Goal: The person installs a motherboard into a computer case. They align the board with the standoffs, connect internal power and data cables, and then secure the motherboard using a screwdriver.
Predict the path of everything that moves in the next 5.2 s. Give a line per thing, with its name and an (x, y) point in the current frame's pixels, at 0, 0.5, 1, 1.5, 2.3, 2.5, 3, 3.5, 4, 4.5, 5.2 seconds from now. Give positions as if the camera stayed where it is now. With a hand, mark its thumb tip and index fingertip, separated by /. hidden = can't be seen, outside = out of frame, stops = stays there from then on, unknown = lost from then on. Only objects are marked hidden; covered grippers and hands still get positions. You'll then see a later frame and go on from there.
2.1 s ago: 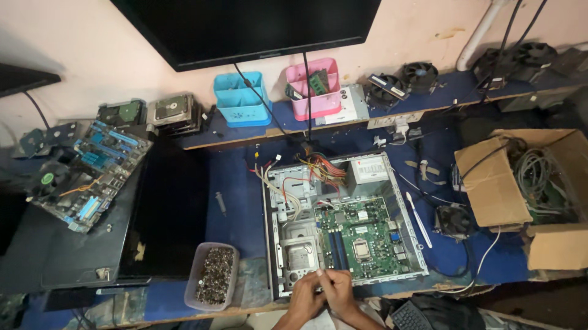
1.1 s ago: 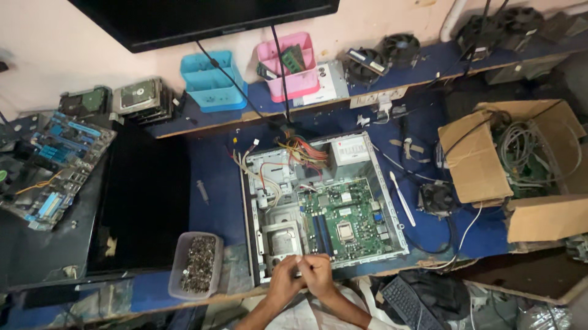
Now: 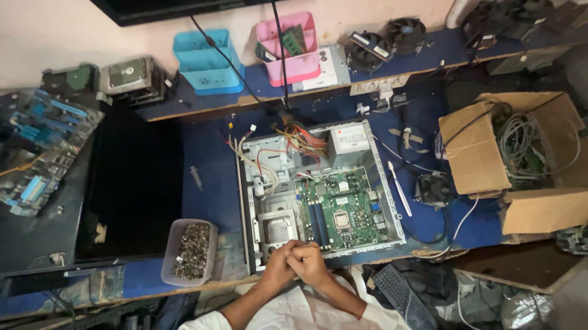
green-handled screwdriver: hidden hidden hidden (305, 222) (292, 218) (275, 221) (263, 240) (270, 243) (274, 242) (279, 242) (281, 241)
left hand: (302, 262)/(303, 246) (303, 261)/(303, 251) (311, 257)/(304, 234) (306, 241)/(308, 231) (293, 237)/(296, 229) (279, 240)/(282, 231) (263, 258)/(261, 250) (264, 258)/(264, 250) (268, 258)/(267, 248) (271, 257)/(270, 247) (273, 256)/(272, 246)
right hand: (288, 251)/(301, 263) (287, 249)/(295, 260) (377, 196)/(384, 216) (477, 180)/(480, 183) (415, 204)/(412, 209) (413, 210)/(413, 206) (354, 262)/(349, 259) (366, 217)/(365, 215) (360, 267)/(357, 265) (361, 265)/(358, 265) (363, 267)/(362, 266)

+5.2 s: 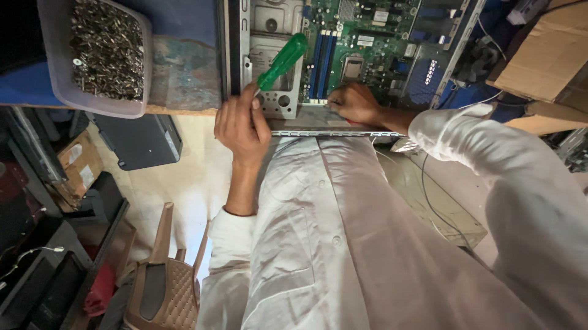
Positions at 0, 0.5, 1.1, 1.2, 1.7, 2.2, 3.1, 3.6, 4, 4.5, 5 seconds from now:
green-handled screwdriver: (268, 79) (270, 79) (270, 79) (270, 80) (269, 77) (268, 77) (268, 77) (267, 76) (358, 100) (402, 149) (366, 141)
left hand: (252, 98)/(253, 83) (253, 98)/(255, 84) (253, 100)/(256, 84) (254, 100)/(256, 85) (253, 97)/(254, 83) (252, 97)/(254, 83) (252, 97)/(253, 83) (251, 97)/(252, 81) (322, 107)/(326, 99) (364, 150)/(381, 115) (259, 102)/(268, 81)
right hand: (332, 106)/(330, 103) (330, 106)/(330, 104) (331, 104)/(330, 99) (330, 103)/(329, 100) (329, 105)/(329, 100) (328, 105)/(328, 100) (326, 106)/(331, 101) (326, 106)/(332, 100) (410, 104)/(415, 70) (404, 162)/(400, 155) (363, 152)/(363, 152)

